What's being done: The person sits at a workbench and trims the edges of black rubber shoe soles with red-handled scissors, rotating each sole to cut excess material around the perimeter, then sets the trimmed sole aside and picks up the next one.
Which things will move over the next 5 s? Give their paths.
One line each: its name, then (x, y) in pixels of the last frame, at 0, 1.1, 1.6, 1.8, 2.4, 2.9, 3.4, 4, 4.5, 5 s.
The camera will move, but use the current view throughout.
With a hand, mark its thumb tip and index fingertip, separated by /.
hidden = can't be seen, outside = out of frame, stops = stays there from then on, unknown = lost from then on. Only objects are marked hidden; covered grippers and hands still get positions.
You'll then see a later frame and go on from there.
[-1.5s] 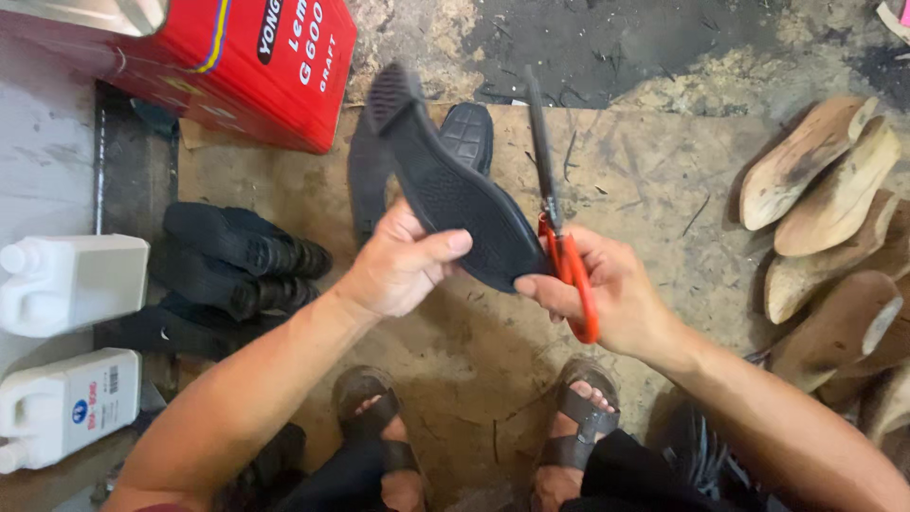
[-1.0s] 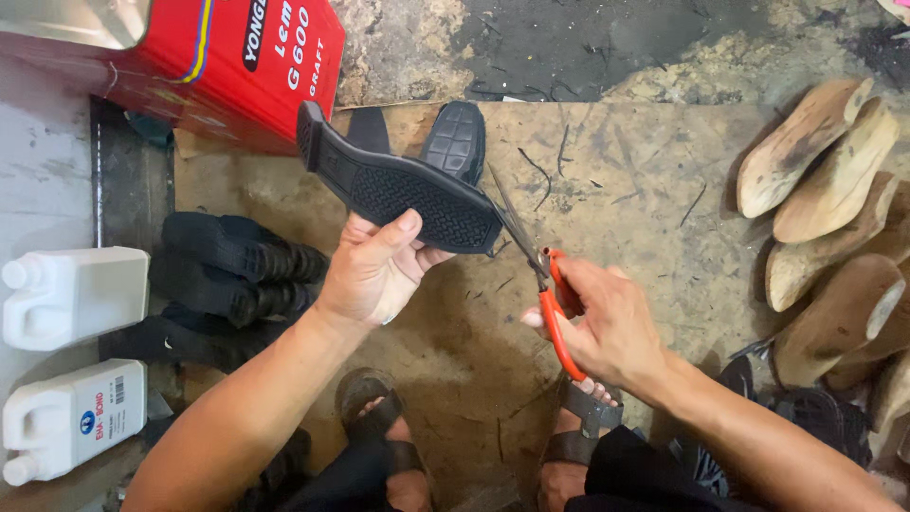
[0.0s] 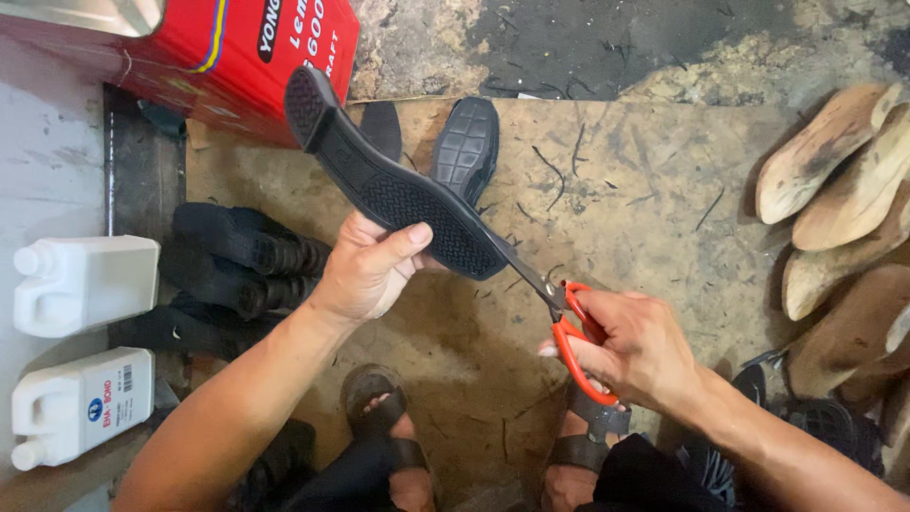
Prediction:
red-handled scissors: (555, 299) (554, 307) (571, 285) (554, 288) (539, 304) (535, 305) (528, 298) (537, 293) (542, 284) (548, 267)
black rubber shoe sole: (387, 185) (416, 214) (407, 204) (419, 217) (460, 249) (462, 255) (476, 277) (476, 278) (489, 296) (483, 267)
left hand: (421, 231)/(437, 207) (450, 284)/(461, 262) (403, 212)/(428, 188) (420, 233)/(420, 186) (457, 252)/(469, 213) (446, 233)/(457, 209) (460, 254)/(469, 235) (466, 252)/(478, 233) (481, 272)/(494, 256) (454, 241)/(478, 211)
right hand: (547, 351)/(587, 328) (549, 364)/(579, 331) (560, 326)/(583, 314) (544, 328)/(564, 315) (530, 345)/(544, 322) (529, 336)/(531, 316) (521, 327)/(522, 291) (534, 325)/(539, 303) (536, 317)/(553, 304) (530, 314)/(555, 265)

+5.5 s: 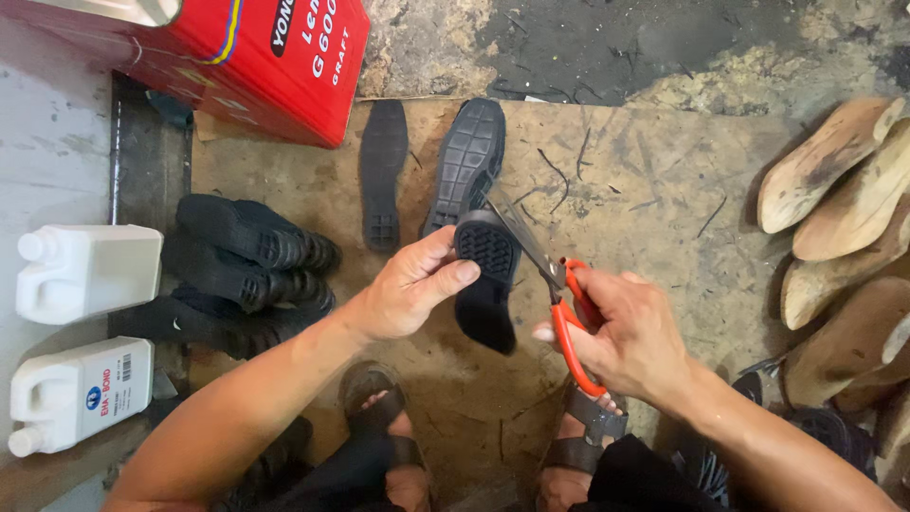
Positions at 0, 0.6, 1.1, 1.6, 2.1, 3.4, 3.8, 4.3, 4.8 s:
red-handled scissors: (556, 282) (563, 314) (577, 285) (566, 277) (558, 272) (563, 259) (560, 283) (560, 290) (529, 316)
black rubber shoe sole: (486, 277) (424, 279) (367, 193) (374, 157) (365, 159) (371, 170) stops
black rubber shoe sole: (465, 168) (465, 168) (465, 168) (465, 168) (465, 168) (449, 175) (508, 313) (449, 247) (412, 227)
left hand: (470, 272)/(493, 248) (418, 287)/(448, 257) (364, 203)/(358, 163) (389, 243)/(391, 209) (399, 230)/(383, 202) (434, 213)/(434, 184) (467, 271)/(488, 254) (447, 273)/(455, 239) (419, 255)/(425, 225)
right hand: (538, 335)/(581, 308) (572, 366)/(603, 333) (572, 328)/(603, 314) (558, 319)/(586, 292) (548, 310)/(584, 297) (554, 296)/(586, 285) (540, 337)/(540, 288) (546, 328)/(551, 309) (523, 372)/(544, 328)

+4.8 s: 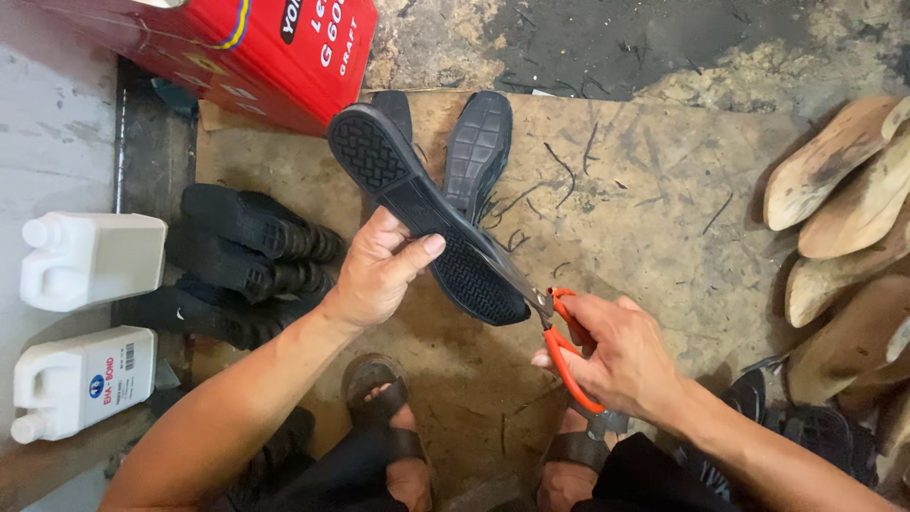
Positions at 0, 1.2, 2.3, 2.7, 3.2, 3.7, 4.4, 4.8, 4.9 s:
red-handled scissors: (545, 307) (552, 306) (548, 300) (554, 298) (552, 292) (561, 284) (560, 267) (571, 279) (576, 290)
black rubber shoe sole: (427, 216) (438, 217) (473, 247) (498, 272) (502, 278) (493, 252) (504, 254) (484, 252) (475, 252)
left hand: (435, 244)/(441, 213) (440, 243)/(452, 218) (468, 238)/(478, 208) (490, 261)/(501, 231) (495, 266)/(506, 246) (453, 239)/(492, 223) (482, 249)/(494, 215) (473, 254)/(486, 221) (458, 257)/(476, 231)
right hand: (538, 364)/(560, 320) (546, 353)/(570, 325) (540, 344)/(544, 307) (551, 331)/(556, 303) (548, 321)/(552, 288) (557, 322)/(562, 297) (542, 316)/(567, 262) (561, 333)/(599, 302) (570, 346)/(602, 308)

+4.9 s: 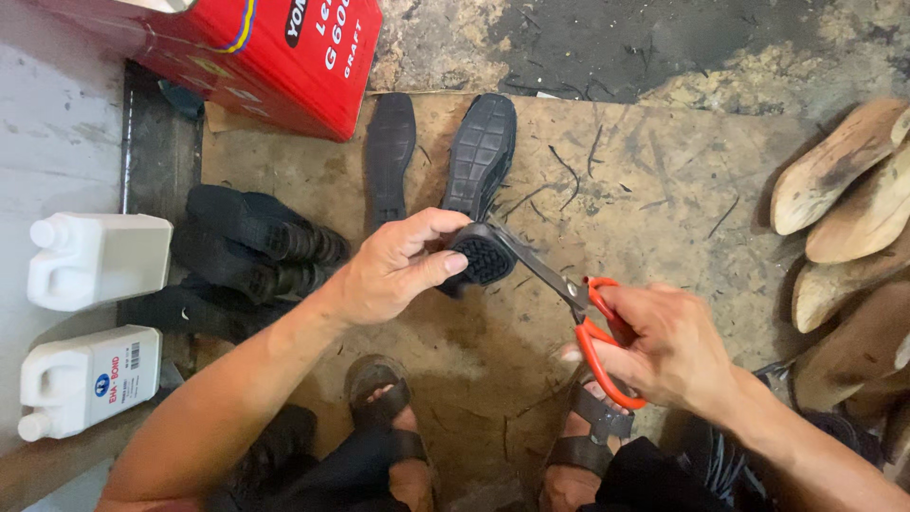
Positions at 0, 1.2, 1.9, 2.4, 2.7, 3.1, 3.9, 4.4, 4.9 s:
red-handled scissors: (577, 297) (568, 319) (591, 266) (549, 285) (549, 294) (556, 294) (553, 298) (542, 305) (540, 309)
black rubber shoe sole: (476, 257) (437, 285) (443, 208) (378, 171) (437, 201) (418, 195) (445, 216) (443, 224) (448, 235)
left hand: (458, 263)/(476, 237) (430, 296)/(447, 272) (414, 235)/(426, 173) (448, 254)/(447, 210) (461, 269)/(466, 206) (429, 235)/(443, 193) (444, 249)/(463, 227) (459, 259)/(469, 241) (457, 262)/(466, 245)
right hand: (570, 355)/(603, 316) (582, 365)/(616, 332) (582, 308)/(600, 297) (537, 344)/(570, 293) (540, 352)/(570, 307) (549, 342)/(577, 314) (544, 347)/(573, 327) (532, 356)/(562, 328) (531, 359)/(553, 336)

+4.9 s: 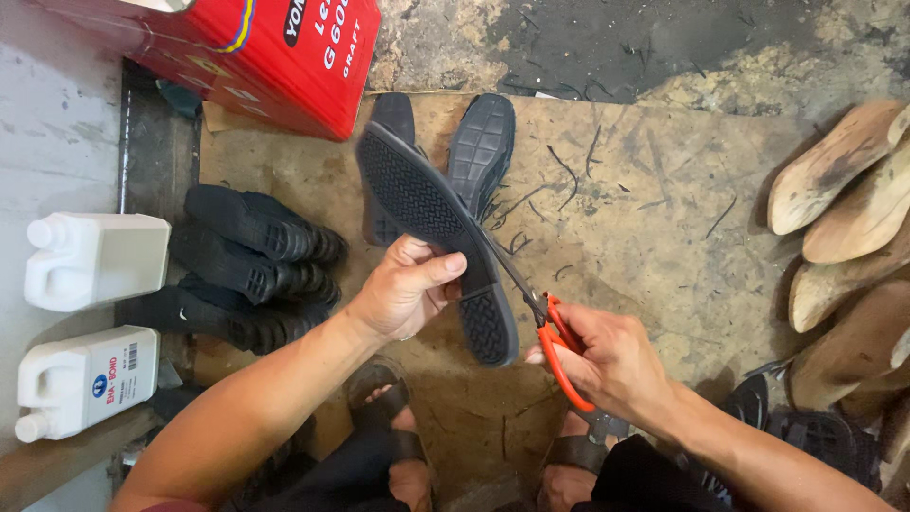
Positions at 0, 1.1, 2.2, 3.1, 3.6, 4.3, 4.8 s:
red-handled scissors: (540, 309) (550, 312) (548, 284) (558, 292) (554, 297) (569, 295) (568, 309)
black rubber shoe sole: (449, 235) (448, 220) (481, 266) (487, 274) (471, 244) (467, 265) (451, 272)
left hand: (458, 261)/(467, 245) (440, 232)/(447, 205) (458, 260)/(479, 239) (474, 280)/(497, 263) (455, 258)/(477, 228) (453, 275)/(469, 264) (436, 279)/(446, 270)
right hand: (532, 358)/(554, 335) (544, 356)/(552, 316) (534, 335)/(571, 310) (546, 341)/(584, 326) (549, 348)/(559, 305) (562, 355)/(586, 302) (569, 368)/(594, 330)

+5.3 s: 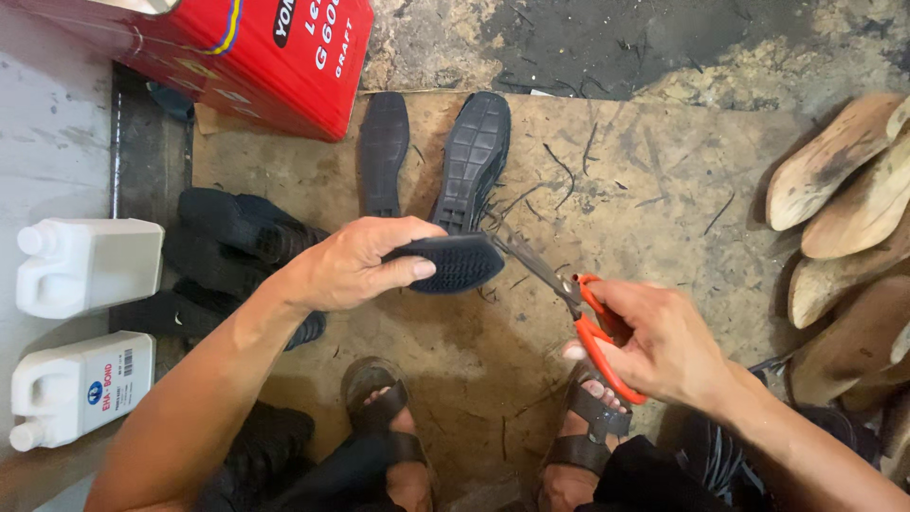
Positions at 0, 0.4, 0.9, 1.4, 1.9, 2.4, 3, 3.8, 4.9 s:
red-handled scissors: (570, 294) (560, 306) (560, 319) (568, 255) (633, 215) (586, 222) (590, 211) (627, 207) (624, 237)
black rubber shoe sole: (441, 266) (448, 288) (425, 289) (492, 340) (443, 200) (377, 147) (369, 121) (403, 155) (403, 155)
black rubber shoe sole: (472, 164) (472, 164) (472, 164) (472, 164) (472, 164) (472, 164) (472, 164) (573, 49) (555, 169)
left hand: (428, 272)/(451, 247) (435, 292)/(458, 265) (418, 295)/(447, 274) (489, 353)/(523, 295) (424, 233)/(424, 221) (385, 146)/(371, 103) (444, 176)/(430, 139) (510, 139)/(529, 111) (518, 187)/(532, 166)
right hand: (570, 354)/(588, 304) (566, 363)/(586, 317) (575, 371)/(602, 334) (550, 322)/(549, 296) (606, 257)/(600, 254) (567, 268)/(565, 267) (575, 267)/(583, 261) (599, 259)/(609, 241) (596, 289)/(647, 271)

